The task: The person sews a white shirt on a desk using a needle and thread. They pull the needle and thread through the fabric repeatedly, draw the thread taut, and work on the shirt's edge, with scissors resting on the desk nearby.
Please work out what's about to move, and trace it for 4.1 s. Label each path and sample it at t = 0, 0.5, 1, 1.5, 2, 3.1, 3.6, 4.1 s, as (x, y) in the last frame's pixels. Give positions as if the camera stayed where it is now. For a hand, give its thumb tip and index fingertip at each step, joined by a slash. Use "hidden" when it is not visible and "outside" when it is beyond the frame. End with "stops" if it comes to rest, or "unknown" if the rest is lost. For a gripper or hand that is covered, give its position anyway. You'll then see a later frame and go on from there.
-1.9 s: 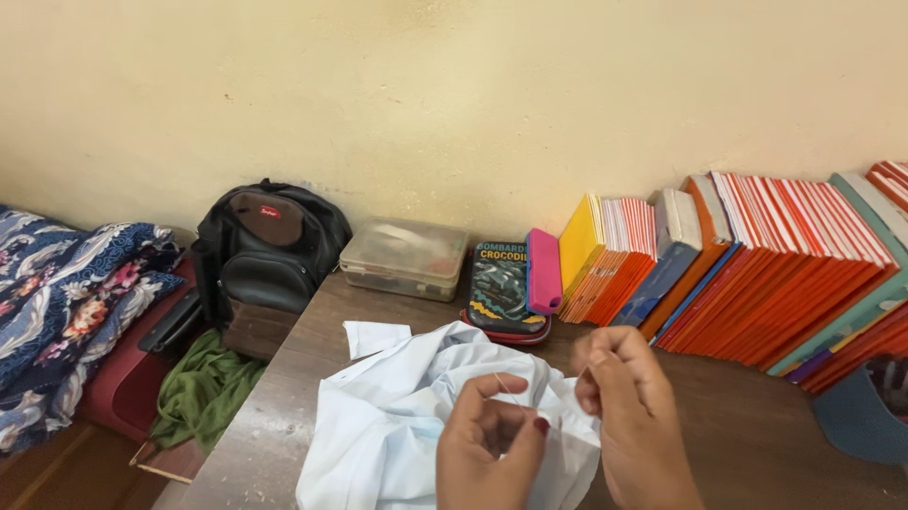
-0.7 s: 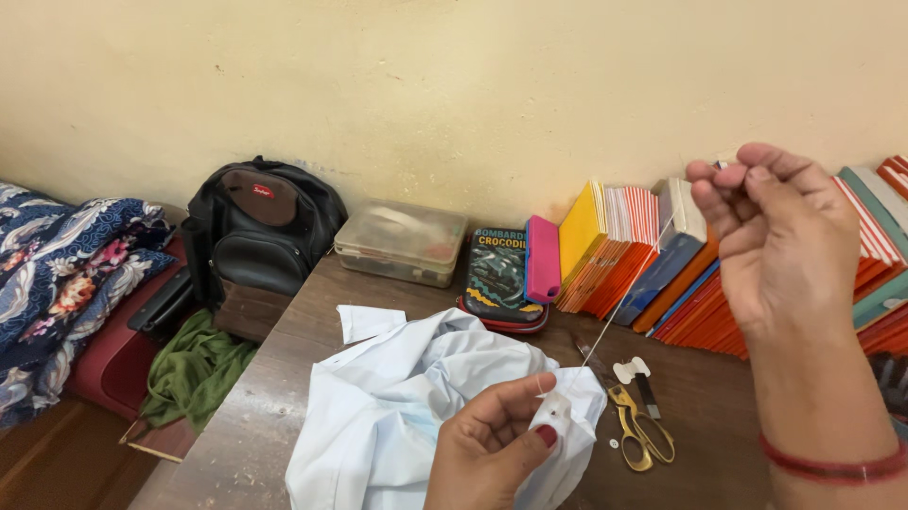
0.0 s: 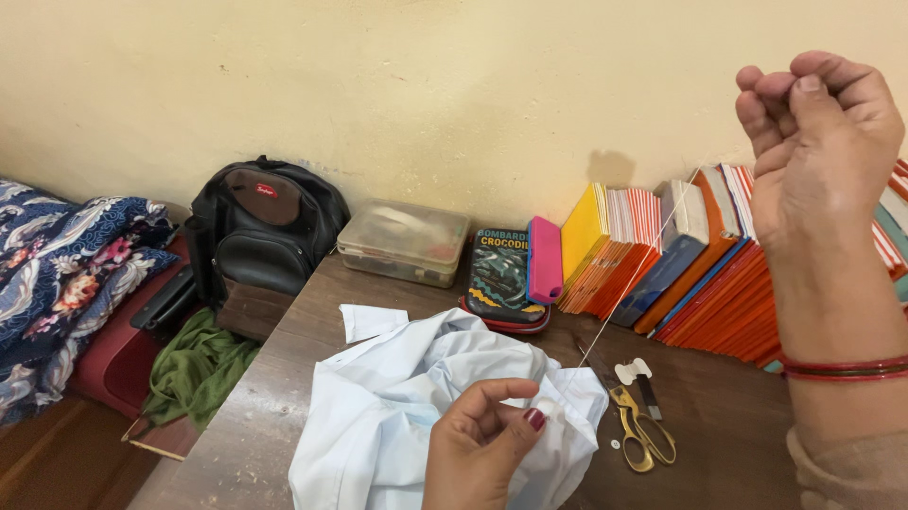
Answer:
sewing needle with white thread: (794, 82) (843, 58) (783, 101) (793, 101) (613, 197) (534, 413) stops
left hand: (539, 419)/(534, 393) (538, 424)/(542, 407) (546, 431)/(541, 404) (553, 450)/(535, 419) (531, 441)/(530, 412) (524, 410)/(516, 386) stops
right hand: (809, 75)/(808, 66) (861, 64)/(851, 51) (798, 93)/(792, 87) (808, 93)/(801, 87) (610, 190)/(594, 180) (540, 424)/(542, 417) (548, 426)/(547, 412) (547, 423)/(546, 410)

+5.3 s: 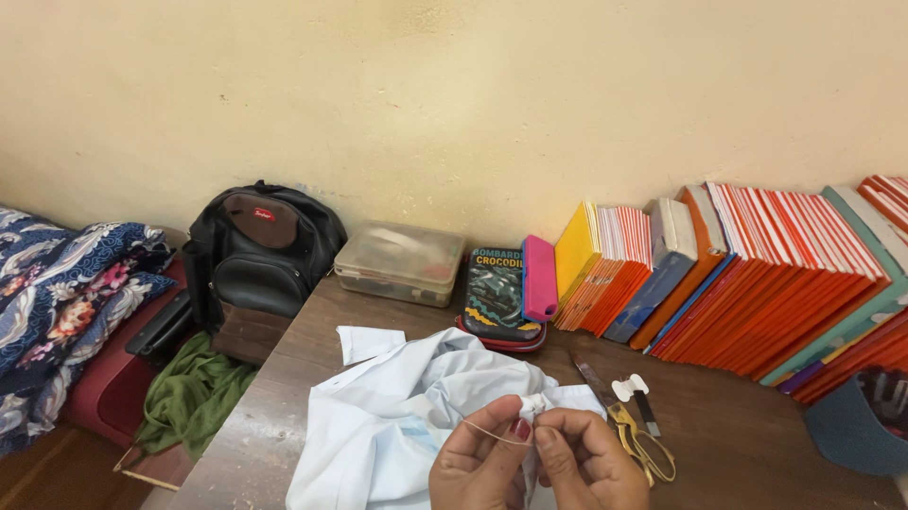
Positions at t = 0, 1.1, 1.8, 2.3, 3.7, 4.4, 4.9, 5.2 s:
sewing needle with white thread: (535, 425) (528, 428) (528, 429) (528, 426) (543, 390) (573, 352) (703, 205) (751, 154)
left hand: (522, 432)/(514, 409) (507, 413)/(489, 399) (507, 416)/(485, 401) (509, 417)/(489, 404) (516, 424)/(487, 411) (528, 439)/(506, 414) (535, 446)/(515, 416) (541, 451)/(523, 419)
right hand: (543, 433)/(541, 424) (537, 439)/(535, 427) (536, 439)/(533, 427) (537, 435)/(540, 426) (555, 393)/(546, 381) (594, 336)/(586, 343) (717, 198)/(705, 208) (770, 140)/(756, 152)

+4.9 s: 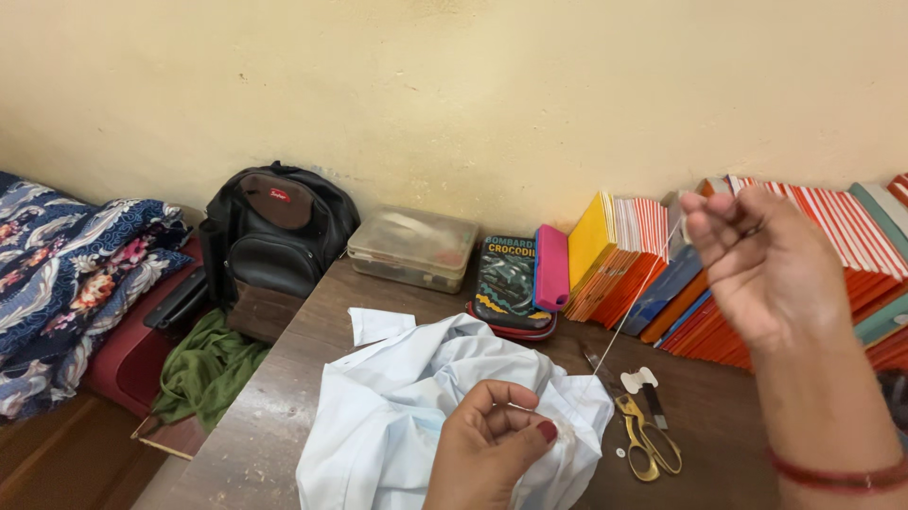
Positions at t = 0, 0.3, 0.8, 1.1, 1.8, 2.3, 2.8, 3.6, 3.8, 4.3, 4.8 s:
sewing needle with white thread: (735, 195) (789, 143) (820, 95) (791, 84) (777, 124) (522, 406) (537, 415) (521, 421) (523, 415) (519, 398) (547, 383)
left hand: (550, 433)/(531, 403) (556, 438)/(538, 406) (559, 440)/(544, 410) (587, 477)/(565, 412) (555, 458)/(533, 413) (523, 432)/(509, 381) (505, 433)/(493, 394) (503, 434)/(492, 391) (505, 430)/(492, 395) (510, 427)/(504, 380) (523, 461)/(525, 416)
right hand: (750, 188)/(738, 199) (811, 129)/(796, 141) (843, 84)/(836, 94) (815, 71)/(805, 76) (788, 104)/(787, 108) (541, 389)/(528, 412) (541, 422)/(543, 426) (534, 435)/(523, 425) (530, 428)/(531, 428) (520, 402)/(522, 408) (559, 373)/(554, 379)

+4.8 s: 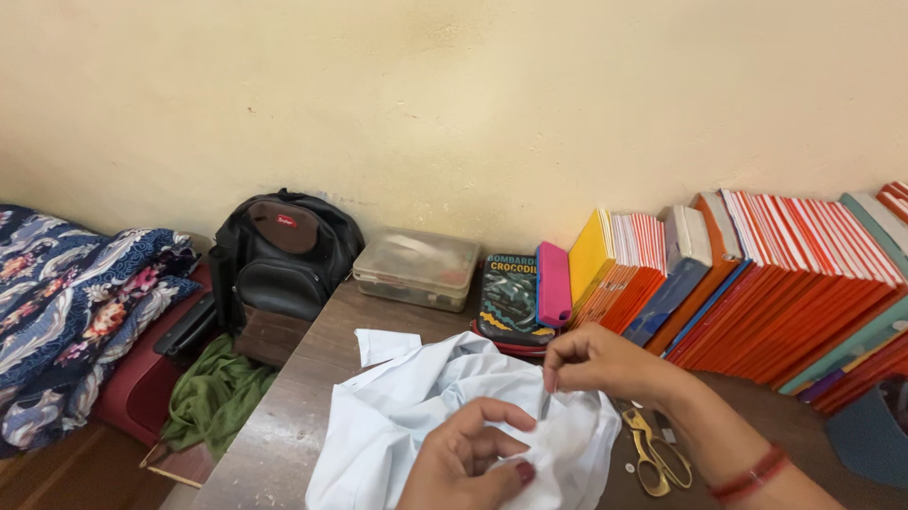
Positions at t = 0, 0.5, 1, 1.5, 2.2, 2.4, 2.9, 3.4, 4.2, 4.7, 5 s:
sewing needle with white thread: (546, 397) (464, 357) (525, 299) (502, 271) (526, 438) (527, 441) (535, 441) (537, 435) stops
left hand: (523, 475)/(525, 430) (546, 468)/(559, 444) (543, 470)/(553, 428) (566, 492)/(585, 468) (519, 431)/(511, 395) (524, 433)/(515, 397) (528, 437)/(520, 399) (528, 435)/(520, 399) (527, 439)/(521, 396) (516, 416)/(517, 399) (515, 414)/(517, 398)
right hand: (557, 386)/(553, 393) (487, 395)/(462, 370) (536, 286)/(519, 286) (512, 280)/(498, 275) (535, 442)/(533, 438) (536, 443)/(541, 442) (542, 446)/(545, 441) (545, 443)/(546, 437) (545, 439)/(545, 433) (541, 446)/(541, 436) (540, 447)/(539, 438)

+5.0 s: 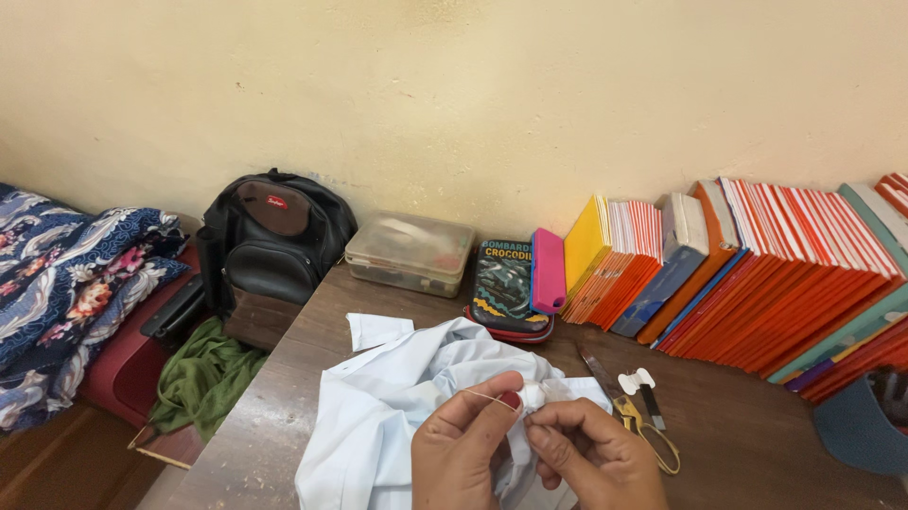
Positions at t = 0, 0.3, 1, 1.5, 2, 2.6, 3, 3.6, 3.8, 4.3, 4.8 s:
sewing needle with white thread: (529, 419) (530, 419) (533, 421) (529, 419) (528, 422) (529, 418) (527, 413) (526, 419) (525, 407) (539, 416) (602, 326)
left hand: (514, 401)/(515, 385) (514, 401)/(516, 383) (515, 406)/(517, 387) (515, 406)/(517, 387) (514, 406)/(514, 386) (515, 409)/(518, 386) (520, 410)/(505, 376) (518, 415)/(498, 371) (519, 417)/(500, 376) (531, 435)/(514, 376) (545, 432)/(537, 383)
right hand: (538, 434)/(536, 425) (538, 434)/(539, 424) (542, 438)/(542, 427) (538, 436)/(539, 425) (539, 437)/(534, 427) (536, 432)/(534, 427) (535, 422)/(532, 422) (537, 432)/(540, 421) (542, 422)/(563, 409) (548, 421)/(552, 411) (617, 314)/(610, 324)

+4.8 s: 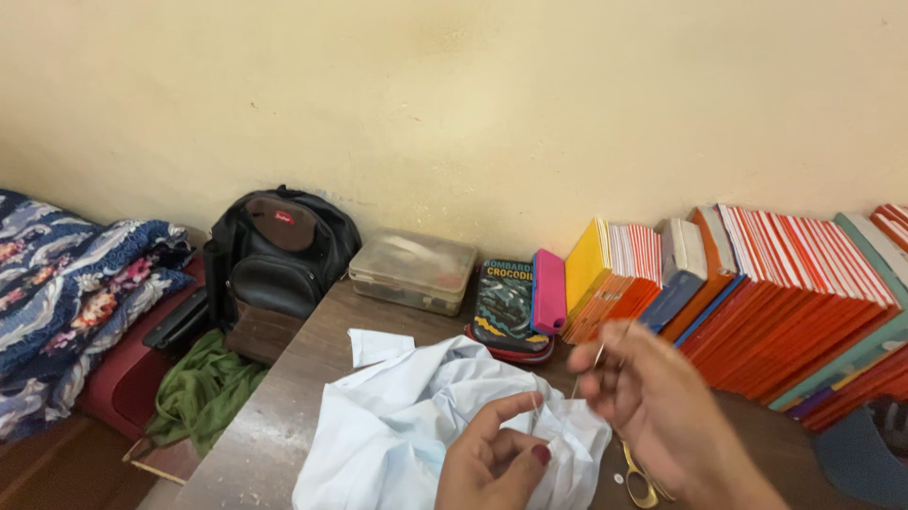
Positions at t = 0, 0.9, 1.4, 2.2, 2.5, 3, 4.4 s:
sewing needle with white thread: (600, 348) (582, 395) (572, 423) (574, 352) (580, 346) (603, 368) (532, 433)
left hand: (542, 454)/(534, 404) (552, 450)/(529, 401) (544, 446)/(521, 393) (551, 456)/(536, 404) (556, 459)/(541, 408) (554, 456)/(542, 411) (475, 402)/(520, 397)
right hand: (615, 336)/(608, 346) (570, 456)/(562, 448) (572, 433)/(559, 391) (594, 349)/(582, 368) (599, 346)/(588, 357) (622, 352)/(601, 359) (554, 465)/(531, 434)

